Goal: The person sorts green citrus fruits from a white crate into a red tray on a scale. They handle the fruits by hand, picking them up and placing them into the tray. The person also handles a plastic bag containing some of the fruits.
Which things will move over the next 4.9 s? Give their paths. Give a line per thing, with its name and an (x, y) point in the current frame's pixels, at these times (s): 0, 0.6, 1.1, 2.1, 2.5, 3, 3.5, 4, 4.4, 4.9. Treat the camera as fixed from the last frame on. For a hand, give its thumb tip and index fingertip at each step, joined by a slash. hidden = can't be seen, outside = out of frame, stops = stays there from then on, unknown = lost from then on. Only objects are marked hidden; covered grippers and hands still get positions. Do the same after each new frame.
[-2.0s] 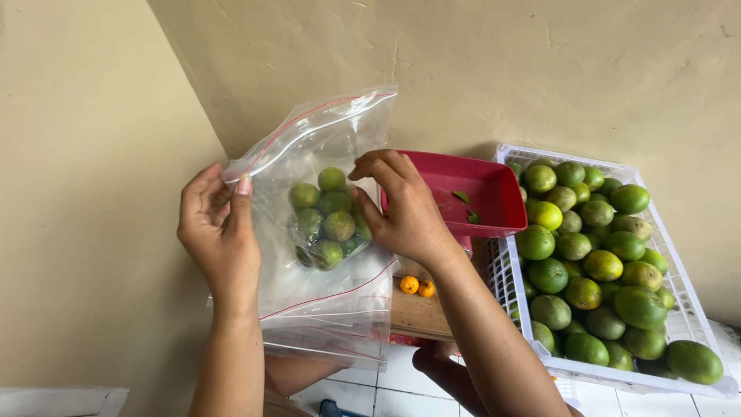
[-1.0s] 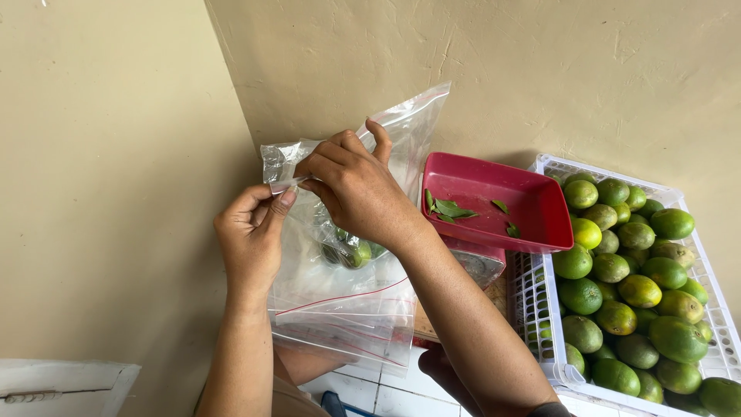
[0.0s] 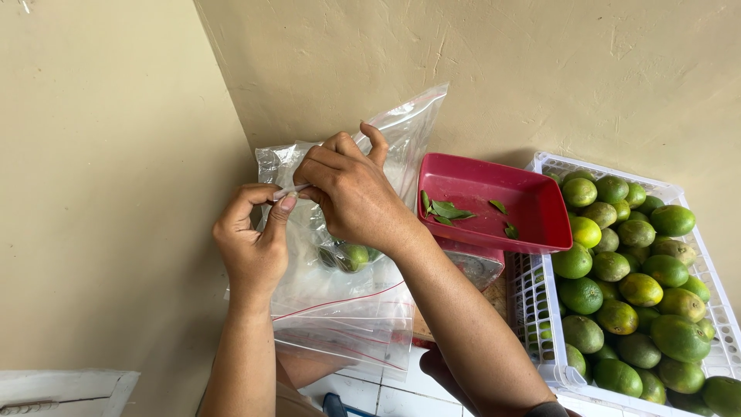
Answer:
clear zip bag of citrus fruits: (342, 218) (343, 211) (345, 208) (348, 210) (349, 204) (348, 208) (373, 210) (382, 214) (374, 216) (368, 211)
left hand: (290, 192)/(283, 199) (296, 191)/(289, 193) (296, 189)/(288, 195) (325, 198)/(313, 195) (283, 182)/(278, 181) (329, 177)/(329, 174) (373, 162)/(370, 149) (387, 146)/(386, 142) (385, 151)/(386, 153) (366, 158)/(368, 158)
right hand: (296, 193)/(305, 190) (307, 184)/(311, 179) (321, 178)/(324, 172) (340, 181)/(344, 175) (365, 164)/(371, 154) (361, 176)/(357, 123) (396, 138)/(399, 132) (395, 140)/(399, 139) (397, 143)/(397, 147) (380, 152)/(382, 150)

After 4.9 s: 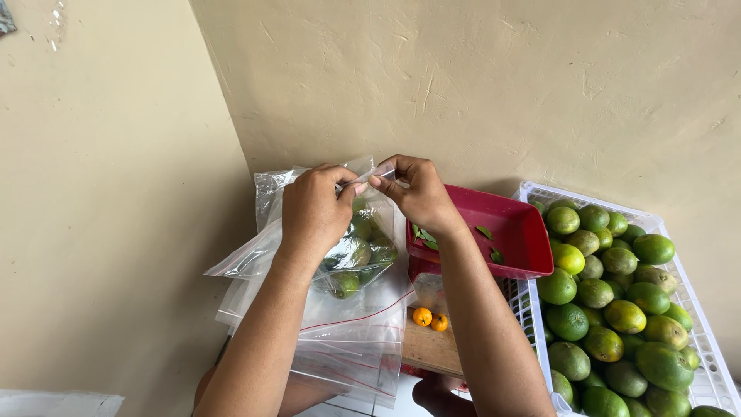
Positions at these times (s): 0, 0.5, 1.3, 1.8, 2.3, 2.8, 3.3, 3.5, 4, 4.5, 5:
clear zip bag of citrus fruits: (357, 235) (352, 237) (356, 238) (349, 237) (346, 237) (348, 238) (343, 240) (342, 239) (334, 241) (332, 241) (326, 236)
left hand: (355, 186)/(358, 185) (348, 193)/(350, 191) (352, 192)/(356, 191) (340, 201)/(339, 200) (342, 199)/(345, 197) (347, 202)/(350, 199) (337, 206)/(340, 203) (332, 212)/(334, 200) (314, 218)/(317, 213) (316, 219)/(317, 214) (253, 246)/(243, 240)
right hand: (369, 180)/(371, 178) (364, 189)/(365, 184) (363, 192)/(364, 190) (370, 188)/(372, 188) (370, 186)/(375, 184) (362, 196)/(362, 192) (354, 203)/(353, 184) (355, 201)/(355, 197) (336, 207)/(341, 203) (337, 208)/(343, 205) (341, 196)/(343, 193)

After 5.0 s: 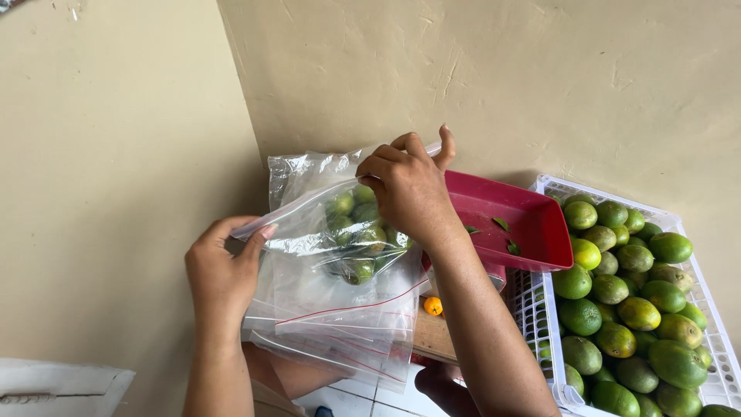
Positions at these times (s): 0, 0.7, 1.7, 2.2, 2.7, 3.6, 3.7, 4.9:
clear zip bag of citrus fruits: (345, 220) (344, 235) (341, 244) (344, 240) (348, 232) (354, 231) (355, 228) (359, 219)
left hand: (272, 228)/(262, 221) (278, 230)/(271, 232) (293, 225)/(286, 229) (305, 225)/(298, 226) (297, 227)/(291, 227) (328, 209)/(328, 204) (323, 207)/(323, 205) (339, 192)/(338, 193)
right hand: (362, 180)/(364, 177) (316, 213)/(321, 210) (307, 223)/(312, 217) (318, 218)/(325, 213) (334, 210)/(340, 205) (345, 196)/(351, 198) (352, 193)/(357, 190) (391, 178)/(399, 176)

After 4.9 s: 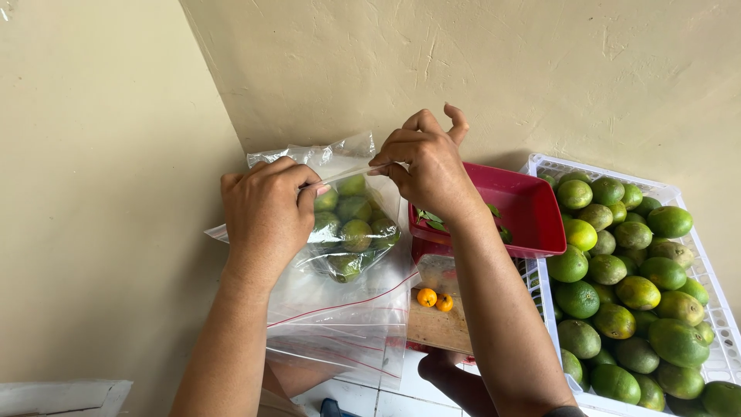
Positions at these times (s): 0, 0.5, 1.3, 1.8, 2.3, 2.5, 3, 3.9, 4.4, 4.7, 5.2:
clear zip bag of citrus fruits: (342, 215) (343, 213) (341, 193) (373, 148) (395, 139) stops
large green citrus fruit: (567, 263) (567, 263) (567, 263) (567, 263) (567, 263) (567, 263) (573, 264) (582, 267) (575, 272) (599, 272) (619, 267)
dark green citrus fruit: (577, 298) (577, 298) (577, 298) hidden hidden hidden hidden (592, 301) (589, 301) (587, 300) (668, 281)
left hand: (316, 190)/(314, 191) (311, 187)/(313, 187) (250, 154)/(258, 151) (294, 105)/(312, 99) (345, 124)/(311, 71) (357, 134)/(322, 84) (528, 236)/(544, 226) (560, 290)/(572, 247) (563, 294)/(562, 249) (599, 296)/(583, 251) (615, 241)/(607, 250)
right hand: (371, 171)/(379, 168) (384, 157)/(389, 155) (413, 91)/(414, 96) (458, 67)/(455, 69) (474, 106)/(496, 65) (471, 123)/(495, 80) (563, 211)/(563, 204) (596, 284)/(592, 264) (577, 307)/(583, 271) (556, 315)/(581, 286) (695, 276)/(682, 267)

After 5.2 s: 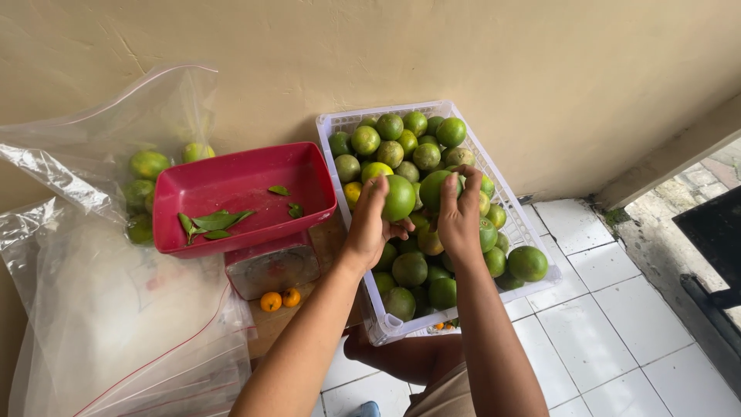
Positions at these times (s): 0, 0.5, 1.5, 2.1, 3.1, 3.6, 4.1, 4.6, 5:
large green citrus fruit: (396, 197) (393, 193) (384, 192) (381, 188) (376, 198) (374, 203) stops
dark green citrus fruit: (439, 191) (435, 186) (428, 199) (402, 232) stops
pale green mottled citrus fruit: hidden hidden hidden (416, 190) (308, 205) (186, 221) (193, 225) (193, 216) (188, 225)
left hand: (384, 175)/(394, 183) (382, 178)/(386, 179) (371, 177)/(374, 166) (376, 183)/(366, 167) (417, 212)/(392, 175) (422, 224)/(413, 213) (220, 271)/(215, 245) (177, 234)/(175, 212) (165, 240)/(182, 222)
right hand: (456, 177)/(453, 171) (422, 189)/(449, 164) (438, 186)/(431, 173) (406, 210)/(414, 174) (300, 236)/(294, 174) (182, 240)/(193, 208) (189, 230)/(194, 215) (200, 234)/(195, 199) (197, 239)/(193, 208)

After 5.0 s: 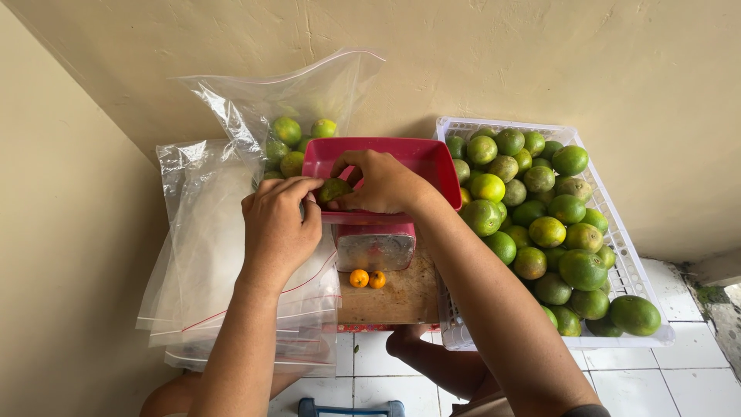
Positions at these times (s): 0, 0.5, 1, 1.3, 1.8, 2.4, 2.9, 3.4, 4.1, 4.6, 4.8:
large green citrus fruit: (482, 218) (482, 218) (482, 218) (482, 218) (482, 218) (482, 218) (486, 213) (511, 206) (494, 200) (495, 200) (483, 197)
pale green mottled citrus fruit: (335, 191) (335, 193) (338, 196) (338, 195) (347, 194) (419, 166) stops
yellow-green citrus fruit: (487, 189) (487, 189) (487, 189) (487, 189) (487, 189) (487, 189) (504, 193) (550, 189) (546, 199) (519, 194) hidden
left hand: (308, 199)/(322, 187) (306, 204)/(327, 190) (310, 205)/(331, 192) (311, 205)/(331, 192) (319, 204)/(331, 190) (520, 261)/(526, 243) (480, 241)/(486, 197) (536, 221)/(501, 183) (475, 176)/(492, 189) (494, 186)/(485, 177) (471, 184)/(469, 180)
right hand: (332, 205)/(331, 177) (333, 203)/(330, 176) (342, 194)/(339, 174) (344, 194)/(340, 174) (356, 198)/(349, 174) (517, 197)/(514, 172) (513, 219)/(506, 180) (530, 192)/(570, 174) (585, 181)/(555, 179) (516, 196)/(519, 183) (494, 184)/(512, 159)

